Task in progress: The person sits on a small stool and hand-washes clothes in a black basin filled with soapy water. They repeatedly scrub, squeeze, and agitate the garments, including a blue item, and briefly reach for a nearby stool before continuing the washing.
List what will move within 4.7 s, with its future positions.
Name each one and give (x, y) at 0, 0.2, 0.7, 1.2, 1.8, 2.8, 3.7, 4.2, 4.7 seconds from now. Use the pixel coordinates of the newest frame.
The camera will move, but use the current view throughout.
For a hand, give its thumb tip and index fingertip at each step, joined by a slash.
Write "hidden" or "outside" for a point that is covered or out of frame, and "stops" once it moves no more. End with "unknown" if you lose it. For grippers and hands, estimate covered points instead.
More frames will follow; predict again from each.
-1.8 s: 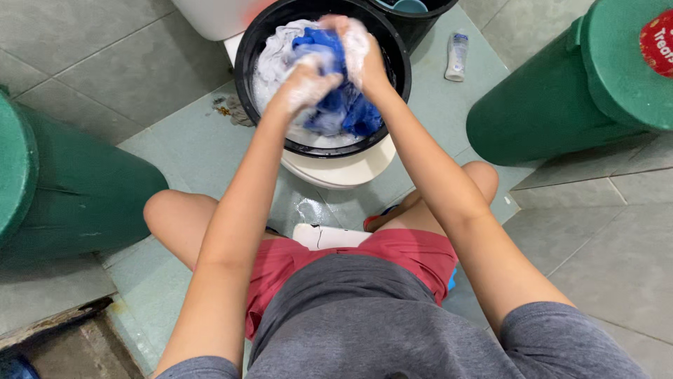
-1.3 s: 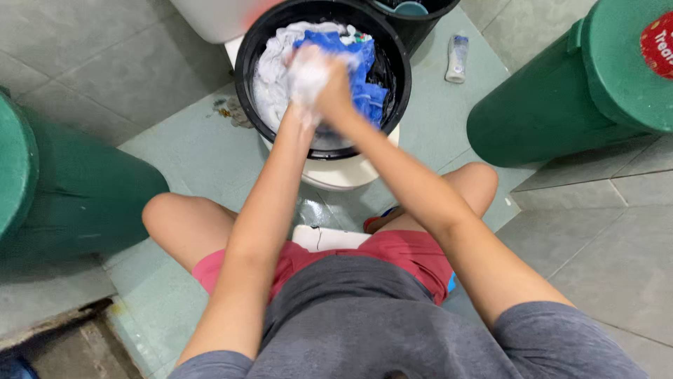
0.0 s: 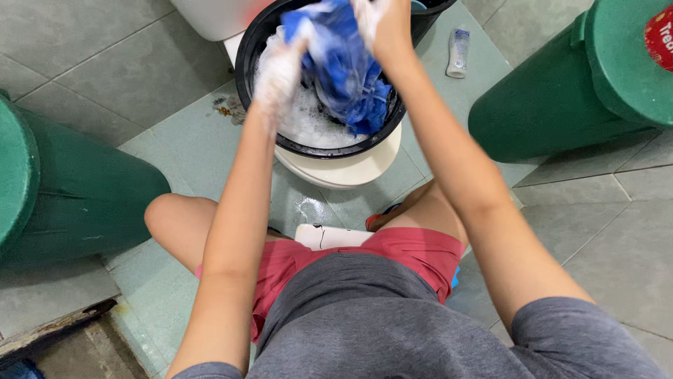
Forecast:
blue garment: (342, 61) (319, 47) (326, 61) (323, 72) (341, 80) (324, 75) (341, 83) (352, 80) (355, 77)
left hand: (308, 33)/(295, 34) outside (311, 27)/(305, 3) (332, 56)/(341, 67) (343, 67)/(342, 60) (319, 67)/(326, 61) (314, 61)/(299, 64) (337, 55)/(309, 50) (330, 56)/(330, 58)

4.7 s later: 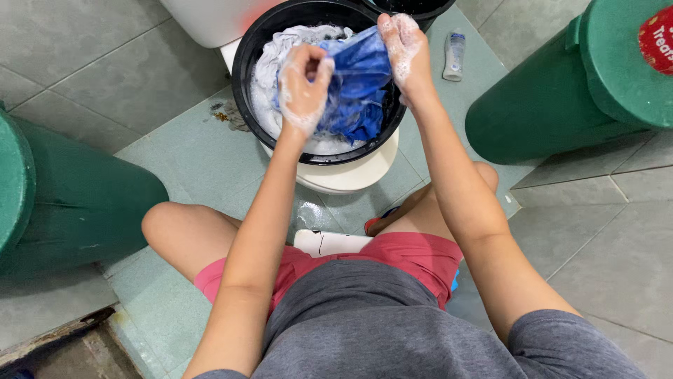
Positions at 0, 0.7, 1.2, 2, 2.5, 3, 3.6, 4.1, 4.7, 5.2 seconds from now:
blue garment: (352, 82) (321, 89) (333, 81) (332, 90) (338, 88) (314, 89) (367, 108) (441, 121) stops
left hand: (327, 62)/(327, 63) (327, 75)/(335, 78) (327, 77)/(335, 75) (319, 88)/(329, 74) (333, 72)/(339, 71) (356, 79)/(349, 83) (432, 112)/(423, 108) (518, 163)/(522, 154) (563, 140)/(569, 123) (463, 79)/(460, 69)
right hand: (382, 20)/(385, 44) (321, 50)/(322, 55) (311, 84)/(318, 91) (293, 103)/(301, 107) (366, 44)/(359, 65) (366, 77)/(376, 93) (440, 130)/(435, 135) (515, 157)/(533, 146) (588, 135)/(605, 128) (453, 104)/(462, 78)

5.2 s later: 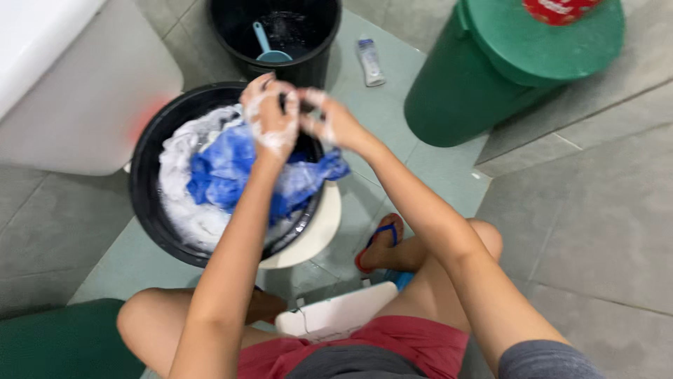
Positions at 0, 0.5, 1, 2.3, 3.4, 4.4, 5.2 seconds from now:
blue garment: (252, 174) (242, 186) (234, 183) (219, 161) (208, 181) (224, 160) (217, 168)
left hand: (295, 97)/(287, 88) (263, 136)/(237, 117) (261, 144)/(233, 119) (199, 97)/(204, 103) (255, 122)/(258, 104) (248, 95)/(260, 100) (226, 106)/(236, 110)
right hand: (301, 123)/(298, 93) (306, 172)/(294, 124) (258, 211)/(265, 158) (279, 144)/(296, 124) (292, 128)/(294, 93) (249, 126)/(248, 123) (240, 126)/(252, 120)

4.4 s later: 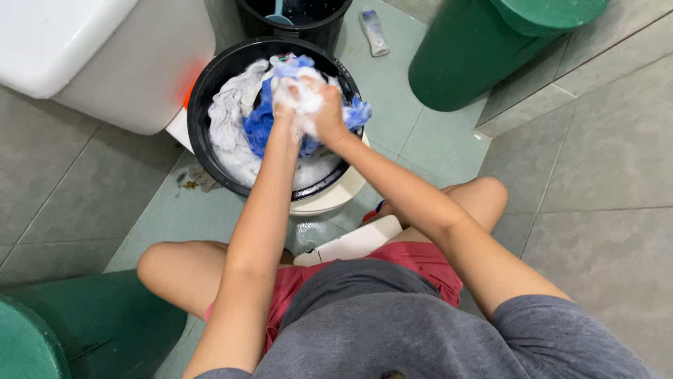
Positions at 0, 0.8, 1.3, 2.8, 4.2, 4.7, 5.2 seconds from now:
blue garment: (294, 111) (296, 112) (284, 114) (286, 110) (279, 104) (289, 99) (296, 104)
left hand: (292, 69)/(302, 74) (275, 78)/(283, 82) (289, 93)/(300, 98) (303, 101)/(309, 89) (305, 85)/(309, 83) (297, 93)/(295, 93) (298, 125)/(290, 123)
right hand: (300, 92)/(298, 90) (297, 88)/(306, 84) (281, 126)/(281, 113) (311, 114)/(306, 111) (298, 107)/(295, 103) (313, 56)/(313, 55) (310, 126)/(285, 101)

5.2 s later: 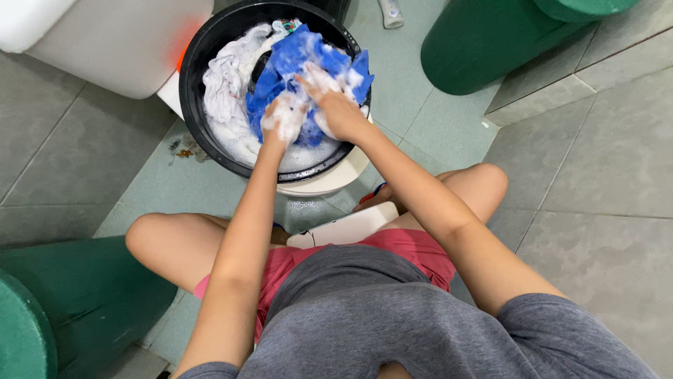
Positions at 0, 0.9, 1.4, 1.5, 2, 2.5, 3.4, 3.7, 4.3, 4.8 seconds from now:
blue garment: (307, 82) (305, 85) (312, 86) (313, 88) (321, 89) (304, 73) (291, 70) (277, 46) (279, 54) (279, 54)
left hand: (307, 105)/(298, 102) (301, 117)/(294, 102) (298, 48)/(311, 48) (304, 59)/(317, 58) (296, 56)/(303, 54) (309, 125)/(296, 103) (251, 82)/(234, 65) (262, 106)/(232, 84) (256, 116)/(238, 103) (261, 129)/(249, 109)
right hand: (320, 108)/(296, 77) (327, 99)/(321, 87) (286, 78)/(292, 57) (294, 70)/(299, 56) (325, 58)/(329, 43) (331, 104)/(329, 93) (289, 39)/(278, 41) (278, 76)/(288, 39) (290, 142)/(287, 94) (294, 123)/(285, 113)

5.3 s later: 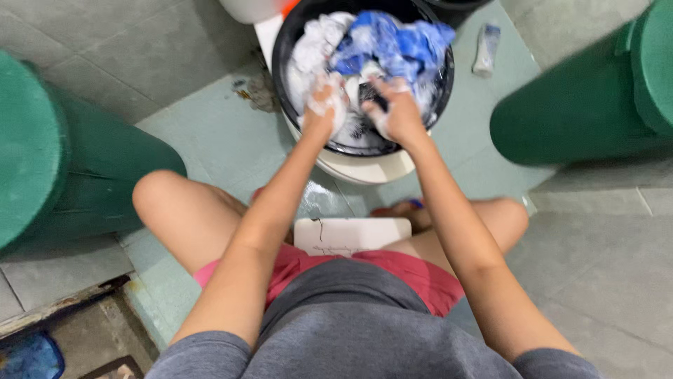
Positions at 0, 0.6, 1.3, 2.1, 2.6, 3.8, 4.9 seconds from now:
small white chair with cartoon print: (351, 236) (351, 236) (351, 236) (351, 236) (351, 236) (356, 234) (423, 240)
white garment: (326, 53) (321, 82) (309, 96) hidden hidden hidden hidden
left hand: (342, 93)/(338, 75) (343, 99)/(349, 86) (371, 91)/(360, 75) outside (526, 107)/(534, 97) (440, 229)/(456, 233) (513, 252)/(541, 278)
right hand: (369, 103)/(373, 74) (381, 102)/(378, 87) (374, 101)/(374, 95) (486, 19)/outside (541, 173)/(585, 178) (400, 336)/(395, 335) (503, 291)/(509, 320)

